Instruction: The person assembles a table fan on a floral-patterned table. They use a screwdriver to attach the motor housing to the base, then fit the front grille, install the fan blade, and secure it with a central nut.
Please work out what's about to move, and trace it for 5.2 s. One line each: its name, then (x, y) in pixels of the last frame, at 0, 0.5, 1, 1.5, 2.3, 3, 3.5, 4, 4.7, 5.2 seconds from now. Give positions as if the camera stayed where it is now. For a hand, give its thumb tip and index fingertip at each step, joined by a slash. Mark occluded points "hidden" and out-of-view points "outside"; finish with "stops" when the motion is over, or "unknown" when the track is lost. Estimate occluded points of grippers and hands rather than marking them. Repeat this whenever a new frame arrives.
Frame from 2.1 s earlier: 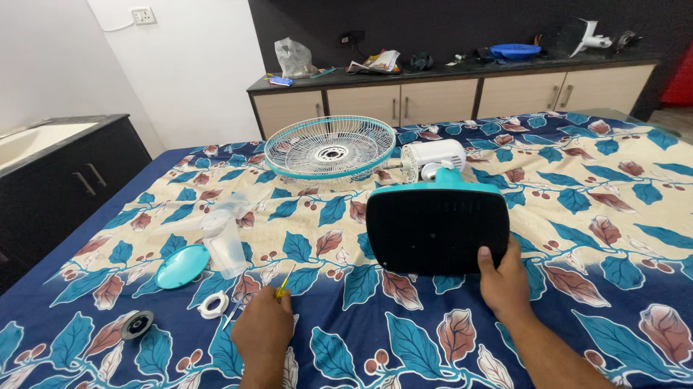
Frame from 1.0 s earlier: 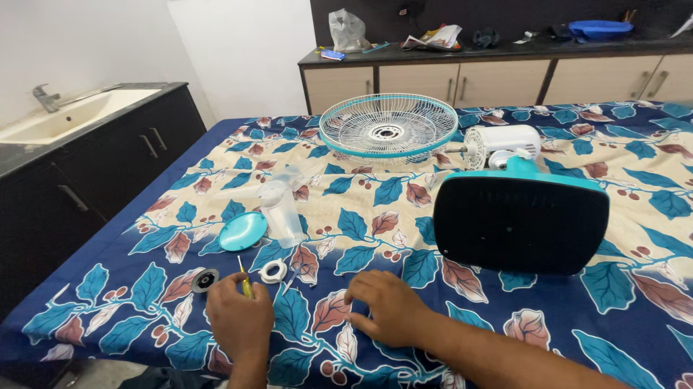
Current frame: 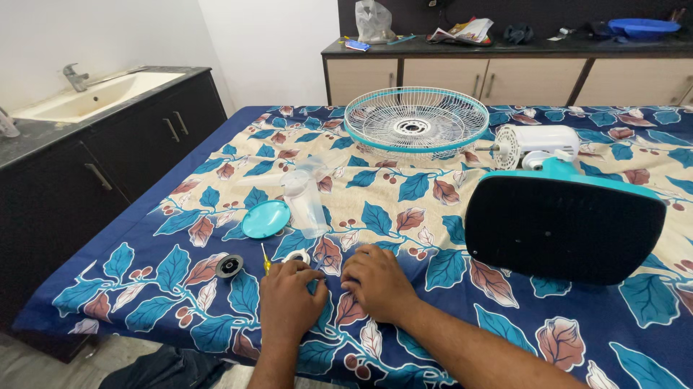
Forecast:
small silver screw: hidden hidden hidden (603, 291) (640, 223) hidden hidden (651, 211) stops
left hand: (322, 282)/(320, 276) (314, 274)/(307, 266) (393, 257)/(381, 239) (475, 257)/(445, 215) (475, 254)/(459, 227) (475, 254)/(458, 225) (474, 255)/(457, 225) (474, 256)/(454, 221) (350, 262)/(344, 252) (286, 274)/(260, 261)
right hand: (344, 289)/(346, 282) (399, 285)/(396, 280) (591, 292)/(596, 288) (598, 295)/(597, 288) (634, 227)/(643, 222) (629, 207)/(664, 198) (618, 206)/(620, 187) (621, 212)/(630, 185) (626, 213)/(622, 195) (626, 222)/(637, 194)

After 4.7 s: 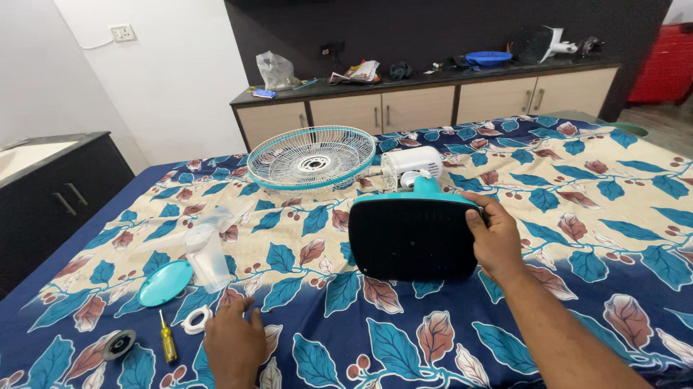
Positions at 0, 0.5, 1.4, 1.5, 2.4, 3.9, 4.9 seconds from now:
yellow-handled screwdriver: (167, 338) (163, 330) (380, 307) (407, 301) (467, 242) (469, 236) (494, 238)
left hand: (256, 309)/(250, 300) (194, 339)/(163, 332) (377, 309)/(380, 300) (406, 303)/(406, 298) (462, 254)/(466, 253) (470, 248)/(467, 256) (486, 273)/(455, 235)
right hand: (465, 211)/(461, 198) (465, 219)/(468, 195) (479, 240)/(497, 234) (471, 242)/(480, 248) (473, 216)/(467, 196) (468, 224)/(459, 240) (483, 241)/(473, 240)

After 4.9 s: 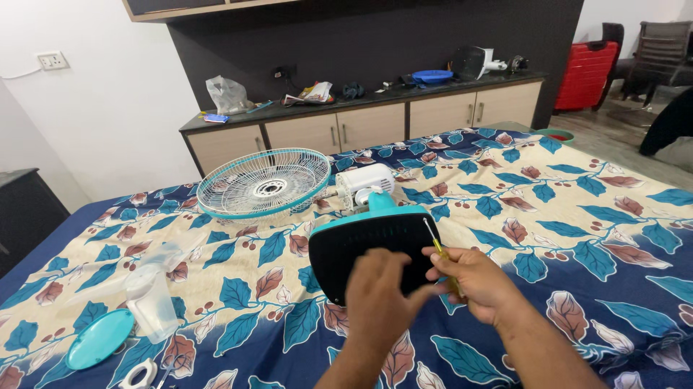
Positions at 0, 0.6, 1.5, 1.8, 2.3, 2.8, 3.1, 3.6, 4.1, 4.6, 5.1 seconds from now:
teal table fan body with white motor: (371, 232) (387, 230) (392, 234) (393, 236) stops
yellow-handled screwdriver: (442, 254) (460, 221) (471, 218) (465, 215) (467, 218) (468, 216) (470, 221) (464, 215) (470, 215) (473, 221) (464, 214)
small silver screw: (426, 219) (440, 203) (448, 207) (447, 210) (451, 214) (451, 209) stops
left hand: (438, 289)/(405, 255) (356, 271)/(333, 240) (361, 277)/(341, 245) (361, 279)/(341, 246) (362, 284)/(340, 249) stops
right hand: (435, 256)/(426, 256) (464, 228)/(470, 235) (464, 218)/(483, 213) (467, 216)/(476, 218) (470, 226)/(481, 222) (469, 224)/(478, 222) (468, 213)/(469, 231) (469, 217)/(470, 222) (471, 225)/(479, 219) (463, 230)/(476, 220) (468, 218)/(472, 219)

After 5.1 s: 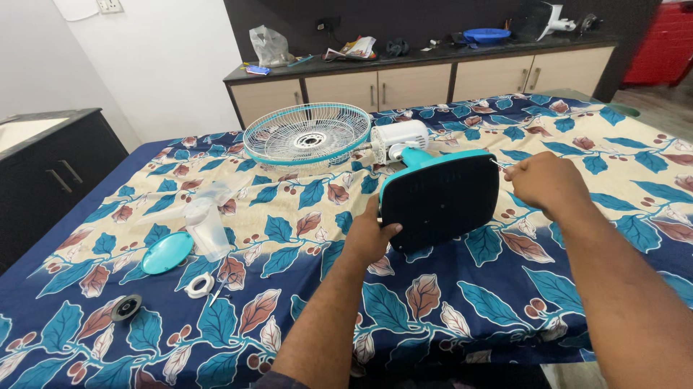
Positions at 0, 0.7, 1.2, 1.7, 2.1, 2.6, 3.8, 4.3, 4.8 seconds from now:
teal table fan body with white motor: (433, 187) (432, 186) (433, 186) (435, 192) (432, 185) (433, 185) (469, 159) (472, 164) (483, 165)
yellow-handled screwdriver: (504, 170) (501, 169) (503, 178) (493, 190) (455, 199) (462, 211) (413, 169) hidden hidden
left hand: (398, 227)/(382, 195) (399, 227)/(383, 194) (399, 228)/(382, 196) (395, 246)/(380, 209) (394, 254)/(382, 217) (398, 253)/(383, 209) (331, 235)/(327, 224) stops
right hand: (507, 174)/(511, 176) (505, 176)/(503, 181) (508, 172)/(493, 181) (471, 185)/(482, 203) (422, 202)/(447, 203) (429, 216)/(453, 213) (393, 187)/(412, 164) (416, 178)/(430, 147) (433, 174)/(438, 153)

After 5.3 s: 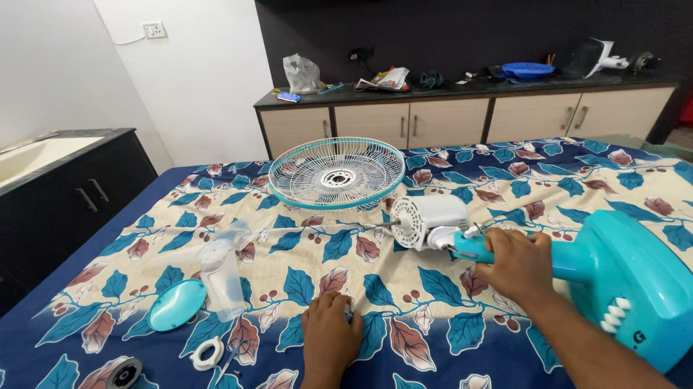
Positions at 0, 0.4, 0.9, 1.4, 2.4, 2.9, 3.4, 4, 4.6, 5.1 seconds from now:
teal table fan body with white motor: (558, 259) (519, 287) (527, 287) (529, 287) (541, 286) (546, 284) (546, 284) (541, 274) (532, 262) (532, 262)
left hand: (357, 313)/(347, 296) (360, 312)/(318, 279) (346, 303)/(345, 312) (351, 308)/(344, 324) (392, 331)/(379, 341) (393, 328)/(382, 331) (392, 325)/(380, 333) (389, 350)/(385, 336) (408, 339)/(390, 320) (407, 337)/(380, 321)
right hand: (481, 262)/(490, 246) (443, 308)/(447, 283) (472, 303)/(479, 297) (483, 299)/(487, 299) (467, 302)/(472, 301) (459, 316)/(465, 313) (457, 317)/(465, 314) (485, 299)/(501, 291) (471, 306)/(486, 297) (447, 338)/(456, 325)

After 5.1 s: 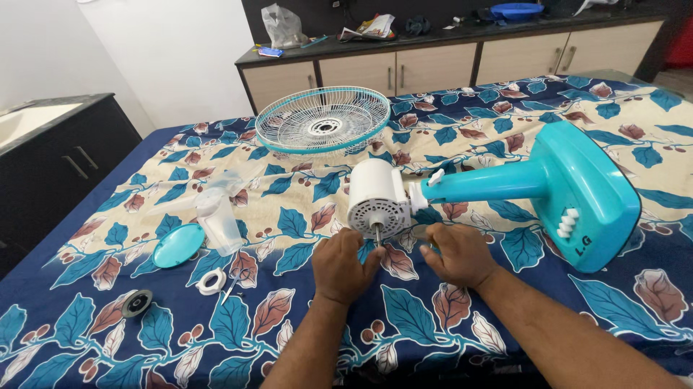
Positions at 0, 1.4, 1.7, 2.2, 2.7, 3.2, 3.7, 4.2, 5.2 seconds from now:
white wire fan grille with teal rim: (323, 121) (323, 121) (323, 121) (323, 121) (323, 121) (323, 121) (323, 121) (325, 120) (264, 177)
left hand: (387, 246)/(363, 236) (267, 275)/(254, 274) (209, 273)/(203, 273) (211, 300)/(197, 277) (215, 293)/(205, 279) (287, 223)/(284, 220) (304, 159)/(309, 172) (318, 151)/(318, 160) (263, 231)/(269, 235)
right hand: (424, 249)/(431, 238) (423, 248)/(434, 242) (416, 242)/(424, 237) (314, 327)/(306, 304) (325, 319)/(320, 300) (388, 220)/(397, 236) (404, 215)/(409, 232) (412, 225)/(419, 241) (416, 224)/(423, 239)

